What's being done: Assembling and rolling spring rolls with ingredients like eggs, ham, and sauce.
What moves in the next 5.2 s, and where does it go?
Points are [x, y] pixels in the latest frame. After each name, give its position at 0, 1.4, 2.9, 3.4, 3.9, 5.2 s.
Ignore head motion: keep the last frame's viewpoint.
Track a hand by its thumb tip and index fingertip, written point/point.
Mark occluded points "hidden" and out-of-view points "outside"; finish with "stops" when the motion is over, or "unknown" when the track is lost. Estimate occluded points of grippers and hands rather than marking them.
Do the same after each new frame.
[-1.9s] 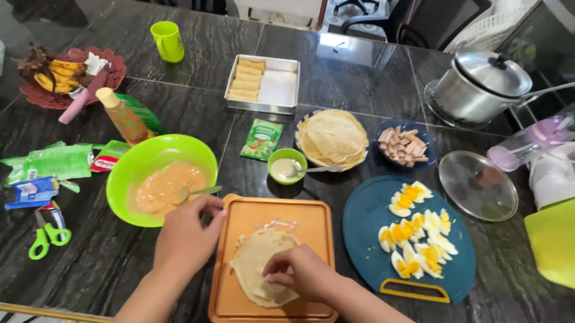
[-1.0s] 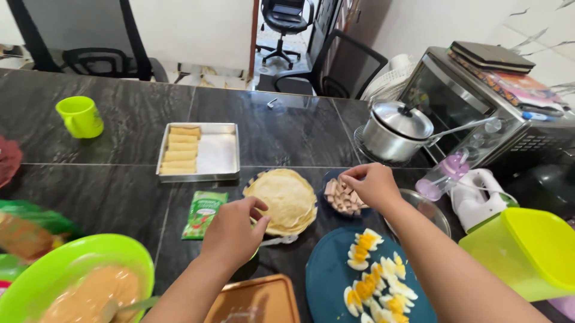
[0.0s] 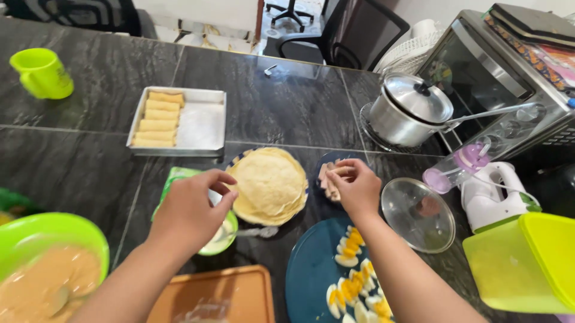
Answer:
metal sauce spoon: [65, 299] [65, 299] outside outside outside outside
pink ham strip: [333, 172] outside outside hidden hidden hidden
left hand: [235, 198]/[231, 187] outside outside outside outside outside
right hand: [327, 176]/[337, 169] outside outside/[218, 322] outside outside outside

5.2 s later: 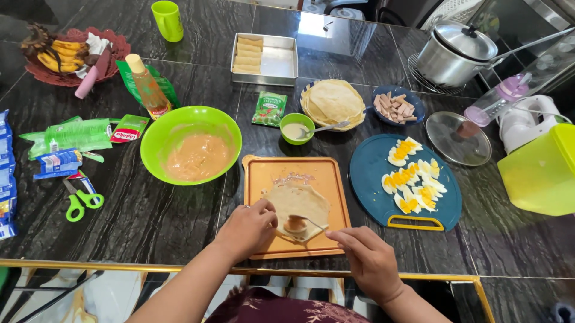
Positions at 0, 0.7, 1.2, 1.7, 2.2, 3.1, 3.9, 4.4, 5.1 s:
thin spring roll wrapper: [297, 210] [300, 210] [298, 212] [292, 210] [283, 223] [283, 223] [294, 208] stops
metal sauce spoon: [310, 223] [319, 229] [324, 227] [335, 210] [217, 154] [217, 164] [317, 216] [315, 218] [304, 213]
left hand: [271, 230]/[271, 228] [272, 227]/[272, 226] [271, 229]/[271, 227] [263, 235]/[262, 230] [233, 230]/[230, 227] [219, 224]/[216, 221] [261, 232]/[261, 225] [265, 233]/[265, 228] [265, 231]/[266, 228]
right hand: [341, 245]/[329, 234] [359, 253]/[348, 241] [357, 250]/[347, 238] [382, 203]/[365, 203] [249, 146]/[239, 145] [253, 158]/[244, 156] [361, 218]/[350, 213] [354, 237]/[340, 226] [339, 230]/[328, 220]

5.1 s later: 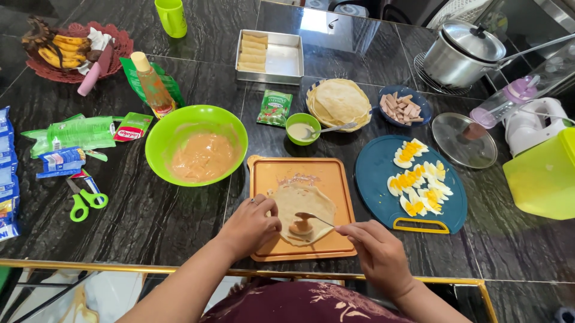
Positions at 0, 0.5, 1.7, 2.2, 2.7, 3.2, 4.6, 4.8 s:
thin spring roll wrapper: [302, 212] [303, 212] [301, 209] [301, 208] [293, 205] [297, 200] [303, 197] [303, 199]
metal sauce spoon: [316, 219] [314, 222] [224, 159] stops
left hand: [274, 234]/[275, 231] [276, 232]/[276, 230] [275, 230]/[275, 225] [276, 231]/[279, 227] [271, 225]/[272, 223] [279, 200]/[278, 198] [298, 202]/[294, 202] [298, 204]/[294, 204]
right hand: [351, 237]/[340, 226] [347, 239]/[337, 229] [323, 218]/[323, 209] [319, 240]/[319, 229] [312, 235]/[315, 225] [316, 204]/[318, 202] [306, 207]/[310, 203] [306, 207]/[310, 200]

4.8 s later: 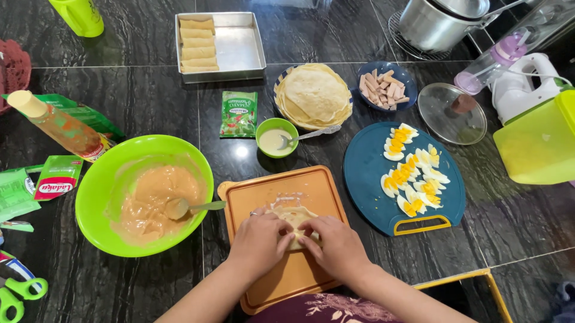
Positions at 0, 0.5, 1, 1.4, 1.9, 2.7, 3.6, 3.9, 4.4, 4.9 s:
thin spring roll wrapper: [296, 225] [295, 226] [292, 227] [304, 228] [304, 227] [276, 226] [289, 228] stops
left hand: [291, 236]/[286, 235] [291, 237]/[285, 231] [286, 236]/[282, 234] [291, 232]/[289, 229] [295, 220]/[292, 220] [253, 241]/[233, 223] [277, 241]/[271, 238] [287, 249]/[279, 245] [293, 255]/[283, 246] [277, 252]/[280, 239]
right hand: [301, 239]/[304, 229] [301, 240]/[300, 228] [300, 239]/[302, 234] [335, 233]/[342, 231] [318, 238]/[330, 242] [299, 239]/[306, 227] [309, 254]/[306, 242] stops

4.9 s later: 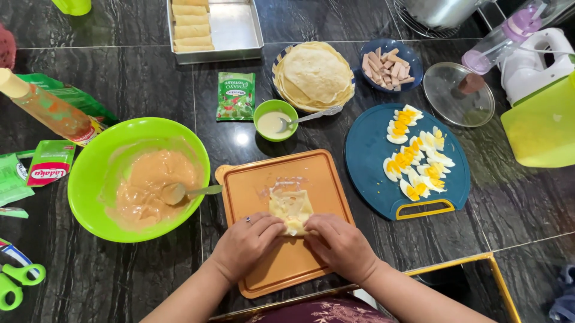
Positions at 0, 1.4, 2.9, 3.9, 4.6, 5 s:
thin spring roll wrapper: [291, 214] [291, 203] [292, 203] [304, 207] stops
small metal spoon with ornate handle: [309, 118] [309, 118] [309, 118] [307, 117] [325, 141] [310, 181]
left hand: [278, 239]/[281, 227] [283, 212]/[280, 203] [284, 219]/[283, 209] [294, 222]/[305, 212] [286, 230]/[298, 212] [289, 228]/[300, 213]
right hand: [308, 240]/[309, 226] [310, 204]/[314, 199] [305, 218]/[304, 203] [323, 100]/[320, 107] [369, 128]/[354, 131] [347, 162]/[333, 168]

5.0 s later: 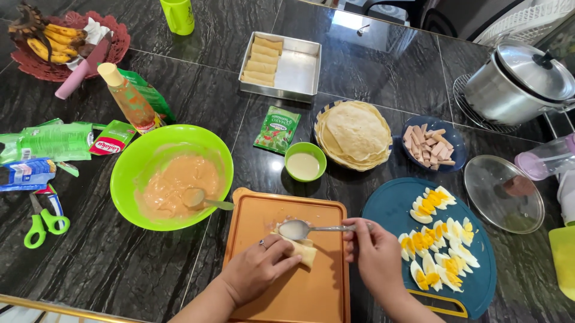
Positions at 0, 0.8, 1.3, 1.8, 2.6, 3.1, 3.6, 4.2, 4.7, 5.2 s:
thin spring roll wrapper: [299, 250] [302, 251] [302, 253] [301, 252] [300, 252] [298, 245] [297, 241] [292, 240] stops
small metal spoon with ornate handle: [319, 229] [326, 237] [336, 242] [306, 231] [331, 173] stops
left hand: [283, 268]/[298, 257] [280, 265]/[299, 253] [280, 266]/[299, 255] [281, 265]/[298, 255] [281, 260]/[296, 253] [279, 258]/[291, 249] [266, 248]/[282, 241] [274, 251]/[281, 232] [274, 254]/[283, 231] [274, 245]/[275, 230]
right hand: [359, 222]/[344, 224] [363, 237]/[350, 238] [375, 246]/[362, 244] [339, 236]/[329, 236] [351, 174]/[354, 176] [304, 264]/[308, 247] [311, 257]/[312, 244] [314, 250]/[313, 240] [306, 257]/[309, 240] [306, 251]/[308, 237]

